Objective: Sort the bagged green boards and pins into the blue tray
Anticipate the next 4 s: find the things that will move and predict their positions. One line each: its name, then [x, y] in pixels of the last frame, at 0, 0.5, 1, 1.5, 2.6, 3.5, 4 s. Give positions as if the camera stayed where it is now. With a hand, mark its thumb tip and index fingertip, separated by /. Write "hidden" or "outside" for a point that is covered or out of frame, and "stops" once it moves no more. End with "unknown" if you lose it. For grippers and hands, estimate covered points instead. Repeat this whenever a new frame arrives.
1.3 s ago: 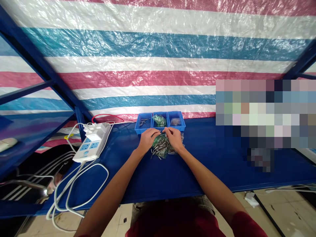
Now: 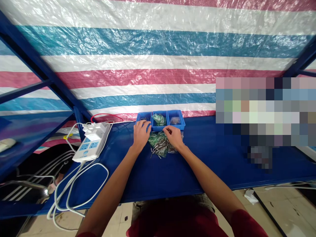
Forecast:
left hand: [151, 126]/[152, 123] [158, 130]/[160, 130] [157, 132]/[160, 132] [160, 126]/[162, 125] [159, 127]/[157, 136] [160, 129]/[158, 131] [154, 125]/[154, 128]
right hand: [165, 129]/[163, 133] [167, 133]/[169, 134] [166, 135]/[166, 135] [169, 125]/[167, 127] [162, 132]/[158, 132] [163, 130]/[162, 131] [164, 128]/[164, 130]

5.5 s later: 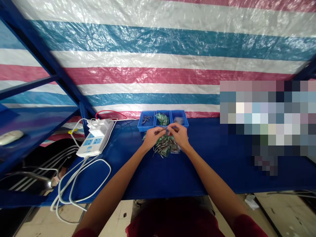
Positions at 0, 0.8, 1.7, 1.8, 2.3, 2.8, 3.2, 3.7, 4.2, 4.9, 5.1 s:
small clear plastic bag: [167, 130] [164, 130] [164, 129] [164, 129] [165, 131] [163, 129] [176, 130] hidden hidden hidden hidden
left hand: [166, 131]/[165, 133] [164, 130]/[163, 131] [162, 128]/[160, 130] [162, 128]/[160, 131] [164, 130]/[163, 129] [157, 123]/[158, 128] [159, 128]/[159, 131] [161, 131]/[161, 132] [161, 131]/[162, 132] [165, 131]/[165, 130] [165, 131]/[163, 131]
right hand: [168, 128]/[168, 129] [166, 129]/[166, 130] [168, 132]/[163, 125] [167, 132]/[162, 127] [167, 129]/[165, 129] [166, 130]/[167, 133] [177, 122]/[176, 119] [172, 134]/[172, 135] [172, 133]/[172, 135] [169, 126]/[168, 129] [167, 128]/[166, 129]

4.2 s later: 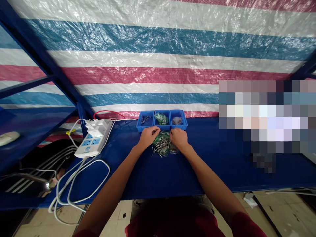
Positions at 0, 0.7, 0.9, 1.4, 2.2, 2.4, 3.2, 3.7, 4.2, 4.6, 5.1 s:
left hand: [160, 131]/[161, 132] [164, 131]/[164, 130] [164, 131]/[163, 131] [163, 130]/[162, 132] [165, 130]/[163, 129] [164, 130]/[163, 133] [158, 128]/[157, 132] [160, 127]/[160, 130] [161, 125]/[162, 126] [164, 130]/[162, 130] [162, 128]/[160, 127]
right hand: [171, 133]/[171, 135] [168, 126]/[167, 128] [166, 127]/[166, 128] [166, 129]/[165, 124] [166, 129]/[165, 130] [165, 128]/[165, 129] [165, 133]/[160, 130] [166, 131]/[162, 128] [166, 130]/[163, 131] [168, 128]/[164, 126] [165, 130]/[162, 130]

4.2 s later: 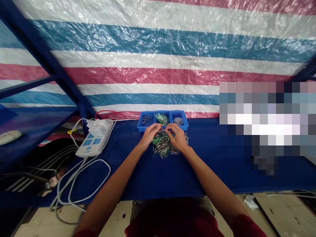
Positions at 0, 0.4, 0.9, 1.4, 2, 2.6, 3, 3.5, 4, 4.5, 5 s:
bagged green circuit board: hidden hidden hidden hidden hidden hidden [164, 135] [165, 134] [164, 130] [165, 128] [165, 126]
left hand: [161, 126]/[163, 127] [165, 131]/[162, 131] [163, 128]/[160, 127] [161, 127]/[158, 134] [158, 125]/[157, 127] [161, 131]/[161, 132] [161, 132]/[162, 134] [161, 134]/[163, 132] [161, 129]/[161, 128] [164, 129]/[161, 126] [163, 125]/[161, 126]
right hand: [166, 130]/[164, 131] [168, 129]/[165, 126] [166, 131]/[163, 131] [164, 132]/[166, 135] [164, 131]/[166, 133] [168, 134]/[169, 133] [166, 137]/[167, 135] [169, 132]/[167, 134] [165, 129]/[165, 129] [167, 129]/[169, 134] [169, 130]/[164, 123]

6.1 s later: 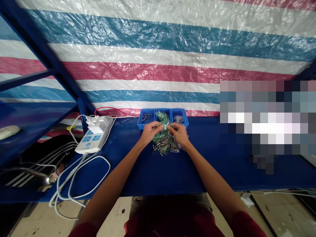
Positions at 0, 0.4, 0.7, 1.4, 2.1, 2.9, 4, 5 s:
bagged green circuit board: [165, 126] [165, 114] [165, 117] hidden hidden hidden hidden hidden
left hand: [164, 126]/[162, 128] [164, 113]/[163, 113] [161, 115]/[163, 114] [161, 127]/[162, 127] [165, 129]/[165, 129] [161, 127]/[161, 131] [160, 128]/[164, 126] [160, 126]/[160, 130]
right hand: [167, 126]/[168, 130] [174, 120]/[171, 126] [173, 123]/[172, 127] [173, 137]/[174, 137] [168, 124]/[170, 126] [166, 127]/[164, 131] [170, 124]/[167, 128] [165, 127]/[165, 132]

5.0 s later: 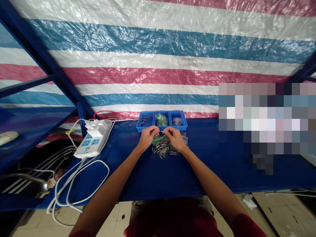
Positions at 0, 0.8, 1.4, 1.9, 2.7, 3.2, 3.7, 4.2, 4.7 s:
left hand: [159, 129]/[159, 132] [147, 122]/[148, 122] [161, 140]/[163, 138] [158, 134]/[159, 134] [161, 132]/[162, 134] [160, 129]/[160, 132] [157, 127]/[156, 130] [156, 127]/[156, 130] [158, 131]/[159, 130]
right hand: [163, 130]/[163, 135] [165, 129]/[163, 132] [163, 144]/[165, 139] [165, 142]/[165, 141] [164, 130]/[164, 134] [162, 131]/[162, 135] [167, 126]/[164, 133] stops

